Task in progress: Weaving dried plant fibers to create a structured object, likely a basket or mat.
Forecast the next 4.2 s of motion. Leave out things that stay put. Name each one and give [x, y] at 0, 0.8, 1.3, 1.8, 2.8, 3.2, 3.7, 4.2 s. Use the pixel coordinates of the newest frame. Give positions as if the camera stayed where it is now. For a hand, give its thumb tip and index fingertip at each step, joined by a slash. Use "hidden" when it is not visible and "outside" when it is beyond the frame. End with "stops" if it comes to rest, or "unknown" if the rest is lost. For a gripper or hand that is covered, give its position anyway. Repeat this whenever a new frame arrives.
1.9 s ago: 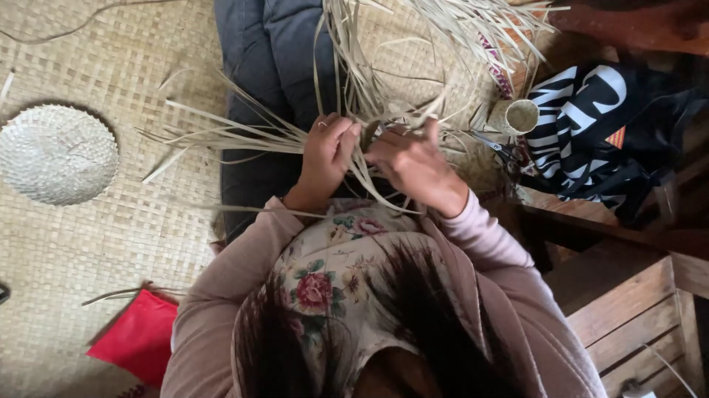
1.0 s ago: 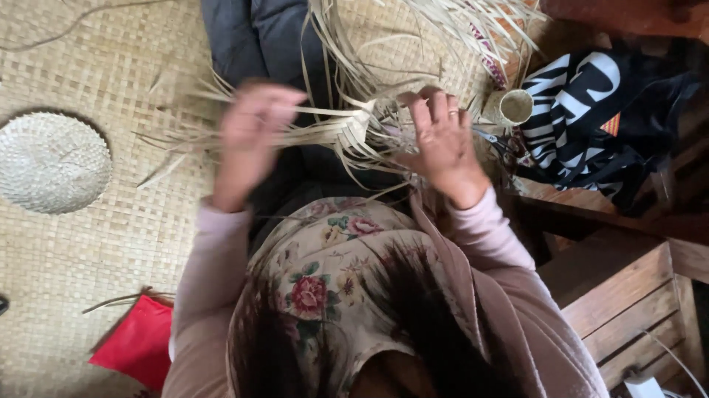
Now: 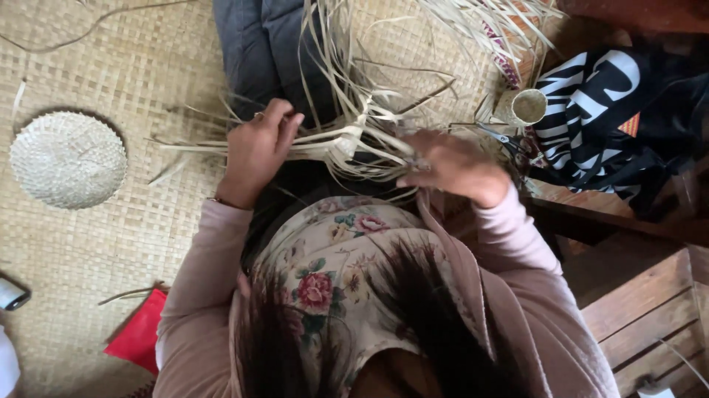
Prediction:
partly woven fiber basket with long loose strips: [346, 142] [335, 151] [332, 145] [292, 80] [311, 103] [309, 87] [313, 109] [305, 97]
left hand: [300, 119]/[287, 115] [299, 101]/[362, 96] [304, 118]/[326, 104] unknown
right hand: [401, 183]/[395, 141] [354, 177]/[356, 106] [387, 178]/[381, 142] [438, 122]/[440, 119] [378, 135]/[364, 124] [399, 171]/[382, 169] [389, 192]/[384, 180] [392, 179]/[382, 175]

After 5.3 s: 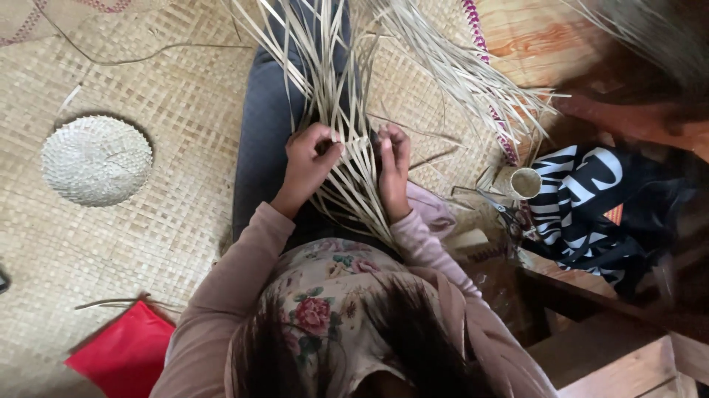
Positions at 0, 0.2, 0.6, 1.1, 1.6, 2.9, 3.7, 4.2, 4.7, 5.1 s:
partly woven fiber basket with long loose strips: [350, 146] [349, 147] [347, 146] [326, 158] [328, 157] [334, 151] [337, 154] [336, 155] [338, 144] [332, 148]
left hand: [339, 142]/[337, 140] [355, 146]/[339, 134] [351, 131]/[343, 108] [326, 54]/[306, 37] [241, 56]/[230, 72] [323, 145]/[313, 158] [329, 156]/[313, 165] [357, 141]/[332, 134] [338, 40]/[350, 57] [309, 129]/[303, 141]
right hand: [385, 137]/[386, 124] [378, 149]/[378, 132] [375, 146]/[369, 131] [358, 151]/[356, 133] [368, 147]/[370, 125] [381, 168]/[383, 153] [357, 154]/[359, 153] [359, 161]/[363, 165] [367, 156]/[367, 163] [364, 156]/[361, 155]

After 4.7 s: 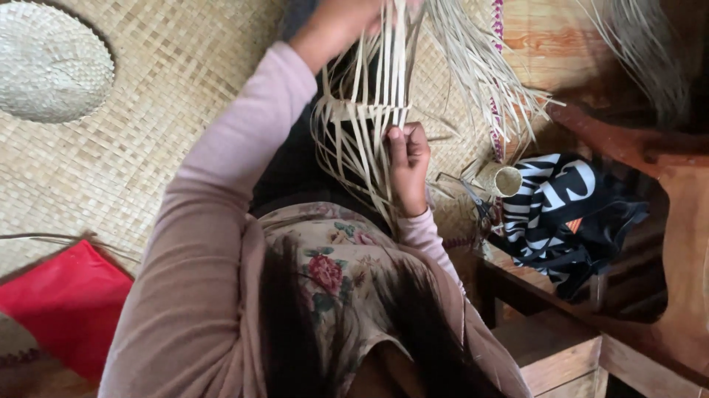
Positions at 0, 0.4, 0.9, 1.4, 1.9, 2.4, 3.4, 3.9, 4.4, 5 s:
partly woven fiber basket with long loose strips: [363, 112] [355, 114] [360, 123] [356, 117] [358, 112] [355, 112] [349, 119] [349, 120] [349, 119] [359, 110]
left hand: outside/[398, 20] [340, 87]/[324, 99] [345, 122]/[340, 117] [349, 118]/[336, 105] [354, 132]/[328, 89] [345, 131]/[346, 125] [355, 117]/[348, 127] [366, 132]/[365, 138] [347, 172]/[352, 152] [335, 110]/[340, 112]
right hand: [393, 131]/[390, 138] [386, 130]/[382, 129] [362, 129]/[354, 129] [350, 132]/[348, 121] [351, 122]/[356, 115] [354, 133]/[360, 124] [372, 134]/[369, 136] [373, 135]/[369, 135] [359, 144]/[363, 143] [370, 128]/[368, 128]

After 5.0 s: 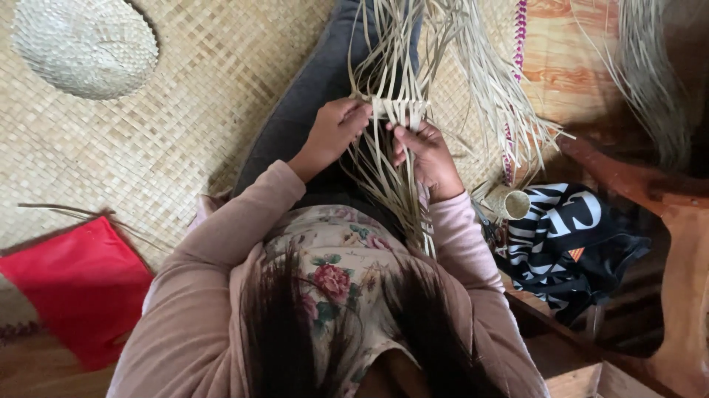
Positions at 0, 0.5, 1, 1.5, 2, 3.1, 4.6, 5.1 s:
left hand: [367, 107]/[370, 109] [371, 112]/[362, 104] [374, 104]/[367, 99] [378, 102]/[373, 100] [392, 84]/[392, 74] [351, 86]/[357, 89] [370, 126]/[369, 130] [377, 127]/[378, 126]
right hand: [399, 128]/[397, 127] [380, 139]/[378, 136] [381, 130]/[383, 124] [375, 126]/[374, 122] [371, 129]/[371, 123] [369, 133]/[371, 127] [391, 132]/[394, 131] [384, 134]/[386, 134]

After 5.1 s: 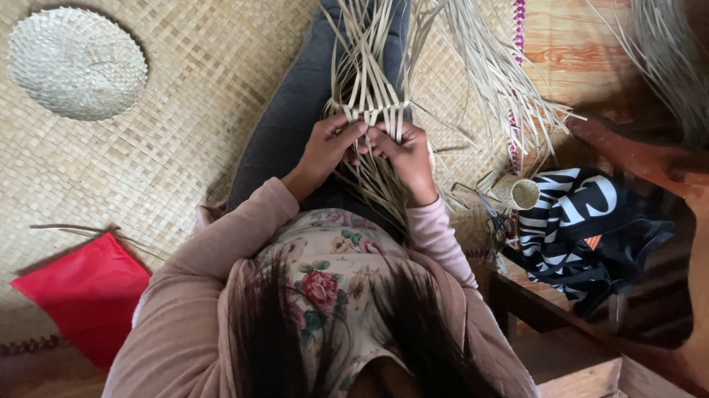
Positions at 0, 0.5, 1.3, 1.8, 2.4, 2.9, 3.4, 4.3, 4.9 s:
left hand: [363, 126]/[365, 125] [357, 124]/[361, 126] [361, 130]/[366, 128] [351, 119]/[363, 120] [347, 140]/[344, 128] [369, 127]/[369, 129] [373, 139]/[377, 125] [363, 144]/[369, 125] [355, 106]/[352, 111]
right hand: [371, 133]/[373, 133] [371, 138]/[371, 136] [392, 128]/[386, 134] [393, 126]/[386, 130] [392, 126]/[386, 131] [392, 135]/[383, 137] [410, 160]/[405, 170] [375, 129]/[394, 94] [367, 128]/[392, 90]

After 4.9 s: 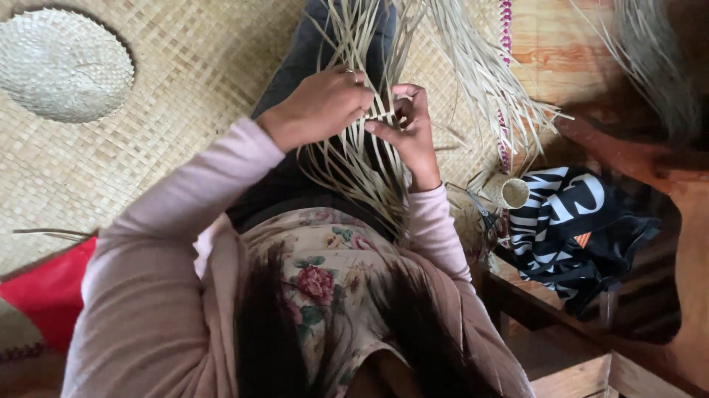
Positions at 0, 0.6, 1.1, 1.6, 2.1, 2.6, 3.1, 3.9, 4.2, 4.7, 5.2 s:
partly woven fiber basket with long loose strips: [370, 117] [367, 112] [355, 109] [366, 107] [339, 110] [345, 102] [354, 106] [378, 109] [366, 109] stops
left hand: [355, 105]/[352, 110] [367, 106]/[363, 107] [337, 85]/[339, 83] [365, 69]/[380, 70] [321, 99]/[320, 99] [337, 100]/[333, 88] [342, 109]/[341, 107] [353, 103]/[357, 100] [349, 102]/[353, 100] [353, 107]/[355, 101] [352, 106]/[358, 101]
right hand: [367, 127]/[391, 90] [366, 122]/[364, 107] [366, 121]/[370, 113] [375, 115]/[377, 98] [359, 108]/[363, 102] [365, 111]/[372, 103] [369, 104]/[371, 100] [403, 50]/[410, 42] [391, 119]/[377, 99] [387, 95]/[379, 91] [360, 86]/[371, 98]

